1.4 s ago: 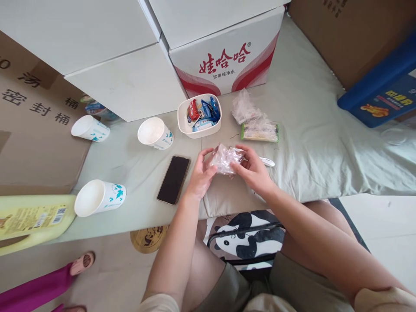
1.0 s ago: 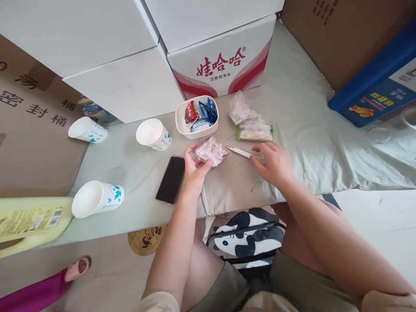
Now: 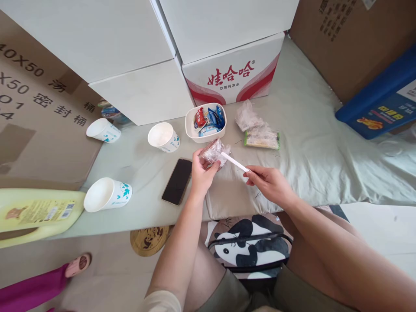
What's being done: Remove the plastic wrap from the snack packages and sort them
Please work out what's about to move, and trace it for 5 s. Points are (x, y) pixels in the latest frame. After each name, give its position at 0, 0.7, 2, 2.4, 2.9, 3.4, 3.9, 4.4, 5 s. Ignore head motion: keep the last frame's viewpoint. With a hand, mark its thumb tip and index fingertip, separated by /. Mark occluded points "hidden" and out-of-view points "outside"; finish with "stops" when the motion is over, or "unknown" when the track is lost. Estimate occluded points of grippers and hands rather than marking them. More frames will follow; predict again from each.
brown snack packet: (214, 155) (229, 168) (236, 171) (233, 173) (230, 185) (226, 176) (230, 180) (230, 171) (234, 184)
clear plastic wrap sheet: (216, 153) (233, 166) (232, 172) (232, 172) (229, 184) (227, 174) (231, 176) (232, 170) (230, 197)
white craft knife: (238, 165) (262, 154) (256, 159) stops
left hand: (222, 161)/(206, 152) (228, 170)/(219, 165) (209, 168)/(210, 160) (213, 170)/(215, 171) (215, 189)/(213, 187) (206, 168)/(209, 170) (211, 178)/(206, 180) (208, 177)/(199, 180) (202, 184)/(204, 181)
right hand: (246, 173)/(242, 179) (268, 160)/(265, 159) (264, 165)/(258, 156) (256, 169)/(255, 171) (252, 174)/(256, 178) (250, 171)/(253, 176) (254, 169)/(256, 173) (257, 168)/(257, 170) (260, 194)/(254, 195)

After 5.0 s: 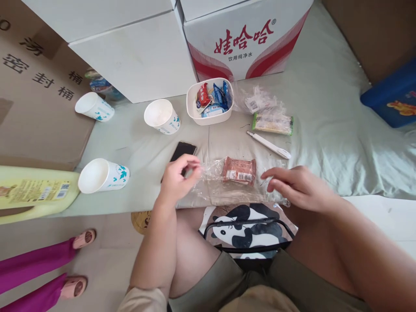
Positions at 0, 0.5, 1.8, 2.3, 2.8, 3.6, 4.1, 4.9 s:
brown snack packet: (239, 171) (242, 168) (230, 163) (233, 155) (213, 128) (192, 98) (189, 104) (191, 99)
clear plastic wrap sheet: (234, 185) (235, 190) (218, 174) (215, 163) (221, 173) (215, 177) (212, 180) (230, 189)
left hand: (204, 169)/(206, 166) (228, 176)/(225, 173) (216, 158)/(214, 158) (202, 156)/(203, 160) (214, 164)/(202, 172) (213, 163)/(199, 172) (212, 162)/(197, 171) (223, 174)/(210, 175)
right hand: (268, 182)/(260, 183) (262, 174)/(258, 175) (230, 172)/(227, 156) (237, 151)/(238, 152) unknown

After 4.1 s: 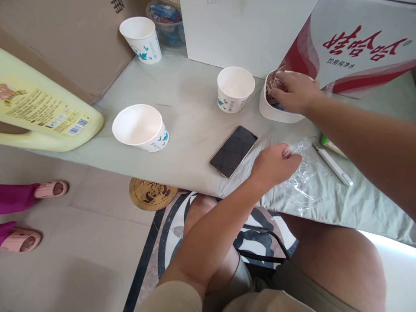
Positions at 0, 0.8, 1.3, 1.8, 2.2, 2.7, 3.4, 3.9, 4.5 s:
brown snack packet: (274, 85) (287, 80) stops
clear plastic wrap sheet: (300, 178) (304, 193) (318, 188) (324, 181) (321, 197) (317, 187) (300, 175) (297, 174) (309, 168)
left hand: (296, 158)/(279, 161) (314, 176)/(292, 171) (292, 166)/(286, 161) (308, 166)/(293, 141) (316, 198)/(318, 171) (307, 176)/(300, 164) (273, 131)/(270, 134) (265, 129)/(262, 133) (267, 129)/(262, 134)
right hand: (272, 90)/(275, 85) (339, 174)/(340, 170) (364, 178)/(368, 173) unknown

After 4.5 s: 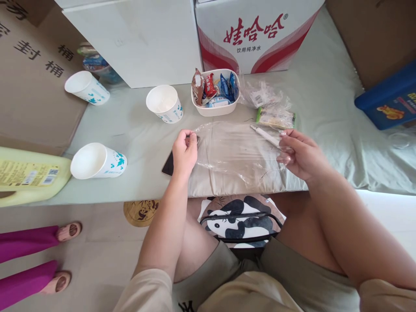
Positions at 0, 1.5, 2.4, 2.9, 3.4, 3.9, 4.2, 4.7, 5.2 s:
clear plastic wrap sheet: (237, 154) (231, 162) (234, 166) (244, 165) (229, 182) (252, 138) (249, 153) (243, 160) (239, 162)
left hand: (195, 133)/(195, 137) (206, 151)/(202, 133) (196, 141)/(194, 147) (203, 135)/(198, 146) (217, 149)/(217, 154) (222, 141)/(224, 153) (241, 167)/(230, 166) (225, 141)/(229, 146) (233, 156)/(226, 151)
right hand: (278, 135)/(283, 137) (262, 155)/(261, 133) (278, 143)/(276, 152) (294, 132)/(276, 139) (249, 192)/(250, 191) (256, 142)/(258, 150) (254, 141)/(256, 148) (258, 142)/(257, 148) (247, 149)/(246, 154)

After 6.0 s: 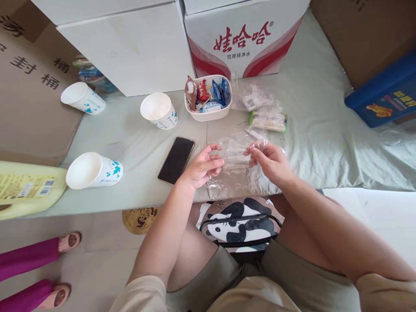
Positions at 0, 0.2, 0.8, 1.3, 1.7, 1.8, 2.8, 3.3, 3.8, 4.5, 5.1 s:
clear plastic wrap sheet: (237, 165) (237, 165) (230, 164) (229, 165) (233, 163) (233, 163) (233, 176) (228, 163) (229, 161) (235, 163) (232, 146)
left hand: (227, 162)/(221, 151) (220, 151)/(223, 151) (219, 157)/(218, 155) (219, 152)/(215, 147) (226, 157)/(212, 138) (227, 158)/(211, 136) (228, 166)/(223, 165) (223, 155)/(218, 149) (225, 162)/(226, 153) (211, 151)/(214, 158) (219, 153)/(214, 148)
right hand: (246, 148)/(248, 155) (243, 152)/(245, 158) (238, 155)/(242, 160) (241, 150)/(247, 157) (243, 151)/(252, 131) (244, 150)/(251, 131) (244, 155)/(247, 158) (235, 160)/(239, 150) (237, 156)/(241, 160) (256, 146)/(247, 157) (242, 156)/(248, 156)

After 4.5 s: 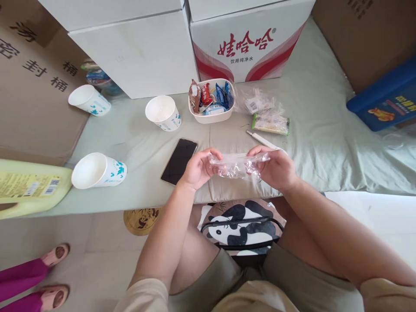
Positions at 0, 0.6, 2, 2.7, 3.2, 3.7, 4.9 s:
clear plastic wrap sheet: (239, 165) (236, 148) (158, 111) hidden hidden hidden hidden
left hand: (214, 152)/(217, 159) (222, 155)/(217, 150) (161, 118)/(151, 117) (175, 106)/(167, 102) (215, 89)/(212, 74) (247, 85)/(244, 92) unknown
right hand: (259, 148)/(250, 158) (245, 158)/(251, 158) (219, 175)/(220, 179) (217, 173)/(218, 178) (217, 172)/(217, 177) (218, 174)/(216, 179) (238, 159)/(235, 165)

